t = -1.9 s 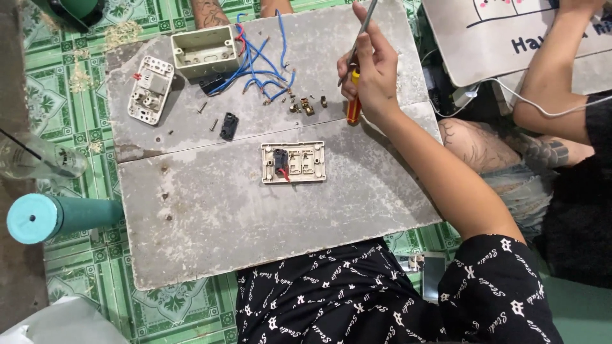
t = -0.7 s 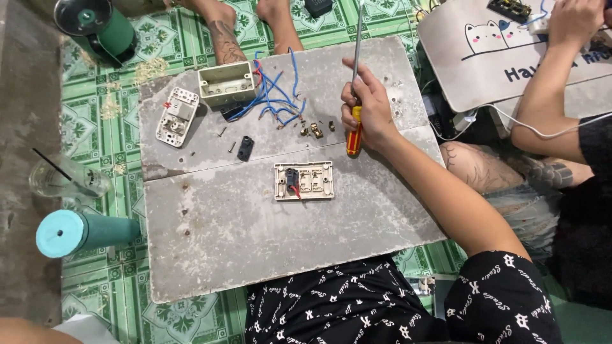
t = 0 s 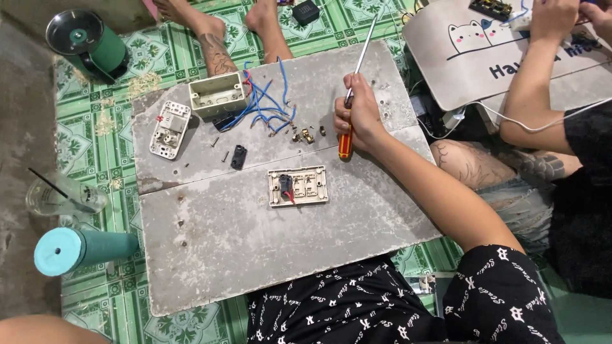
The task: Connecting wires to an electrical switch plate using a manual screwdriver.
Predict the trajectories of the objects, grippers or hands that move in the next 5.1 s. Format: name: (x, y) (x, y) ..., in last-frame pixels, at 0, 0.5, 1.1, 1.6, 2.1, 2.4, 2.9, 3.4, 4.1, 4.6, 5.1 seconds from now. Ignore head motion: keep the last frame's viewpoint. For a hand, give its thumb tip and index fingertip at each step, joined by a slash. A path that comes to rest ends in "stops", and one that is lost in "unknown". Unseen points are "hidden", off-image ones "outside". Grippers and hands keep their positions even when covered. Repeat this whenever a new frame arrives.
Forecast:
red and yellow screwdriver: (348, 103) (350, 102) (355, 114) (365, 111) (351, 108) (356, 112) (352, 112) (346, 110) (346, 99) (345, 93) (345, 111)
right hand: (358, 76)/(348, 86) (354, 76)/(346, 86) (352, 83)/(345, 93) (380, 70)/(367, 81) (351, 82)/(342, 98) (369, 71)/(357, 86) (369, 71)/(358, 85) (346, 82)/(332, 98) (332, 98)/(318, 89) (344, 101)/(336, 82) (354, 119)/(347, 101)

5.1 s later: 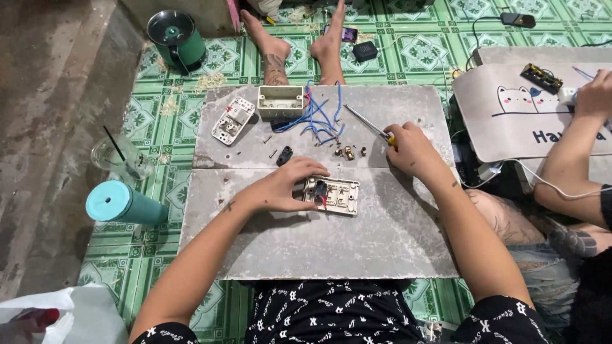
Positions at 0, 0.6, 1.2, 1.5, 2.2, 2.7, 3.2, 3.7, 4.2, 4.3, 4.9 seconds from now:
switch plate with black module and red wire: (332, 195) (331, 194) (331, 194) (330, 194) (331, 194) (330, 194) (335, 175) (332, 170) stops
left hand: (316, 209)/(325, 176) (317, 206)/(320, 179) (320, 205)/(323, 179) (320, 202)/(321, 196) (318, 198)/(320, 196) (317, 202)/(320, 197) (321, 188)/(322, 178) (320, 184)/(324, 174) (325, 184)/(327, 178) stops
right hand: (392, 149)/(388, 132) (361, 141)/(362, 124) (346, 156)/(344, 151) (344, 156)/(345, 152) (346, 154)/(345, 149) (349, 149)/(343, 150) (349, 162)/(345, 161) (339, 179)/(337, 177) (333, 180)/(331, 179) stops

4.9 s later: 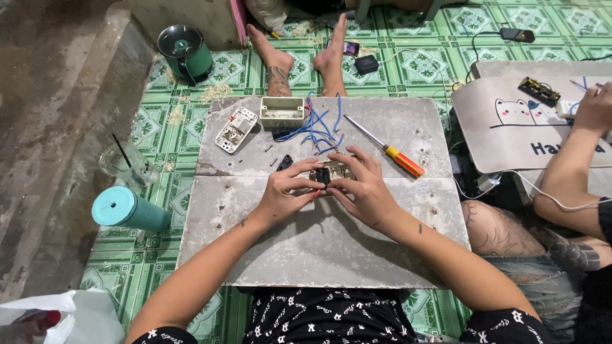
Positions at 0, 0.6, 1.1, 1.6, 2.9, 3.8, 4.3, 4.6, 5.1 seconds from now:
red and yellow screwdriver: (388, 149) (388, 149) (388, 149) (392, 140) (357, 151) (354, 151) (353, 152) (357, 150) (356, 147)
switch plate with black module and red wire: (333, 176) (332, 176) (335, 169) (331, 165) (323, 161) (325, 178) stops
left hand: (324, 189)/(325, 186) (324, 190)/(327, 186) (319, 186)/(321, 178) (315, 181)/(318, 175) (307, 181)/(304, 176) (306, 188)/(307, 183) stops
right hand: (329, 188)/(331, 187) (330, 189)/(331, 187) (366, 152)/(363, 148) (394, 151)/(392, 139) (381, 135)/(403, 109) (387, 125)/(399, 102) (383, 127)/(395, 107) (393, 123)/(406, 106) (393, 119)/(407, 101)

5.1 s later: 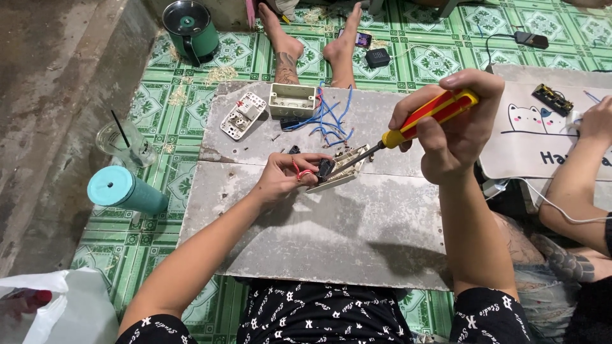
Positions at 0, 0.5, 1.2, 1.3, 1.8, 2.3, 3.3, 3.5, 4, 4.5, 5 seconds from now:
red and yellow screwdriver: (387, 141) (395, 137) (390, 136) (390, 137) (389, 138) (388, 136) (383, 140) (380, 138) (378, 138) (377, 140) (374, 133)
switch plate with black module and red wire: (337, 168) (337, 167) (337, 169) (336, 170) (336, 166) (335, 163) (334, 168) (333, 168) (334, 166) (330, 162) (326, 156)
left hand: (316, 178)/(317, 173) (315, 179)/(318, 173) (317, 181)/(318, 175) (317, 181)/(318, 175) (316, 178)/(316, 173) (314, 174)/(315, 170) (315, 178)/(317, 172) (313, 176)/(316, 172) (312, 176)/(315, 171) (310, 173)/(311, 168) (307, 167)/(307, 163)
right hand: (428, 114)/(446, 95) (440, 106)/(458, 86) (435, 109)/(453, 91) (434, 110)/(453, 90) (430, 112)/(456, 95) (426, 113)/(452, 92) (424, 121)/(449, 98) (410, 128)/(445, 87) (404, 133)/(443, 78) (405, 142)/(444, 82) (414, 128)/(442, 70)

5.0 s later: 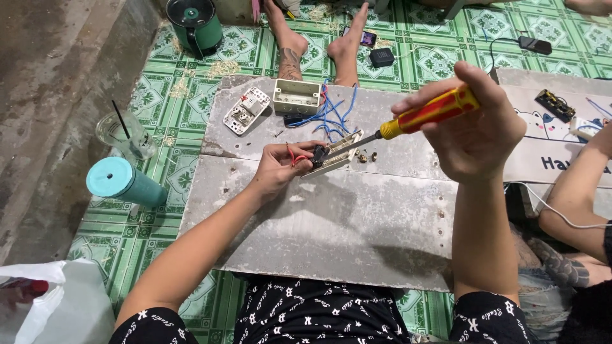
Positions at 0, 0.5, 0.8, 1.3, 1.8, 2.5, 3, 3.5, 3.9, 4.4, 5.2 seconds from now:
red and yellow screwdriver: (384, 132) (388, 135) (389, 130) (390, 126) (387, 126) (377, 158) (373, 162) (374, 157) (376, 148) (443, 202) (402, 164)
switch plate with black module and red wire: (331, 154) (331, 157) (330, 156) (328, 155) (329, 152) (340, 168) (334, 169) (329, 170) (334, 164) (334, 160) (330, 156)
left hand: (311, 165)/(311, 161) (311, 166)/(312, 160) (311, 165)/(312, 159) (309, 164)/(307, 160) (309, 160)/(308, 155) (330, 176)/(328, 167) (327, 169)/(323, 157) (323, 173)/(321, 163) (322, 169)/(320, 158) (314, 167)/(312, 164) (308, 163)/(307, 157)
right hand: (424, 128)/(457, 70) (418, 139)/(455, 78) (430, 131)/(460, 66) (435, 123)/(453, 69) (417, 126)/(452, 77) (351, 158)/(344, 137) (321, 176)/(325, 162) (337, 168)/(319, 149) (348, 164)/(336, 128) (428, 221)/(423, 200) (457, 192)/(476, 153)

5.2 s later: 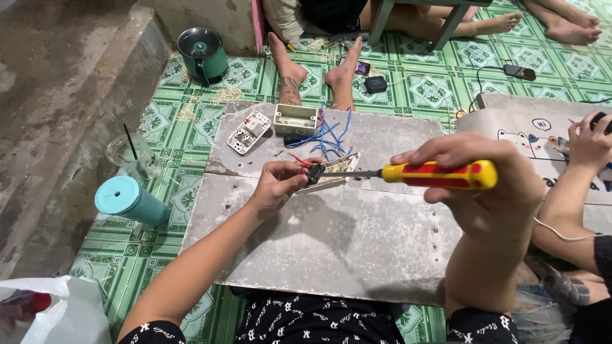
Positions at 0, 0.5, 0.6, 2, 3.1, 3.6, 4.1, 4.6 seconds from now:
red and yellow screwdriver: (386, 173) (368, 176) (367, 176) (374, 160) (380, 151) (380, 145) stops
right hand: (434, 196)/(448, 162) (411, 197)/(419, 165) (412, 196)/(419, 164) (414, 168)/(427, 135) (429, 148)/(439, 116) (426, 144)/(442, 111) (429, 137)/(439, 107) (427, 138)/(438, 108)

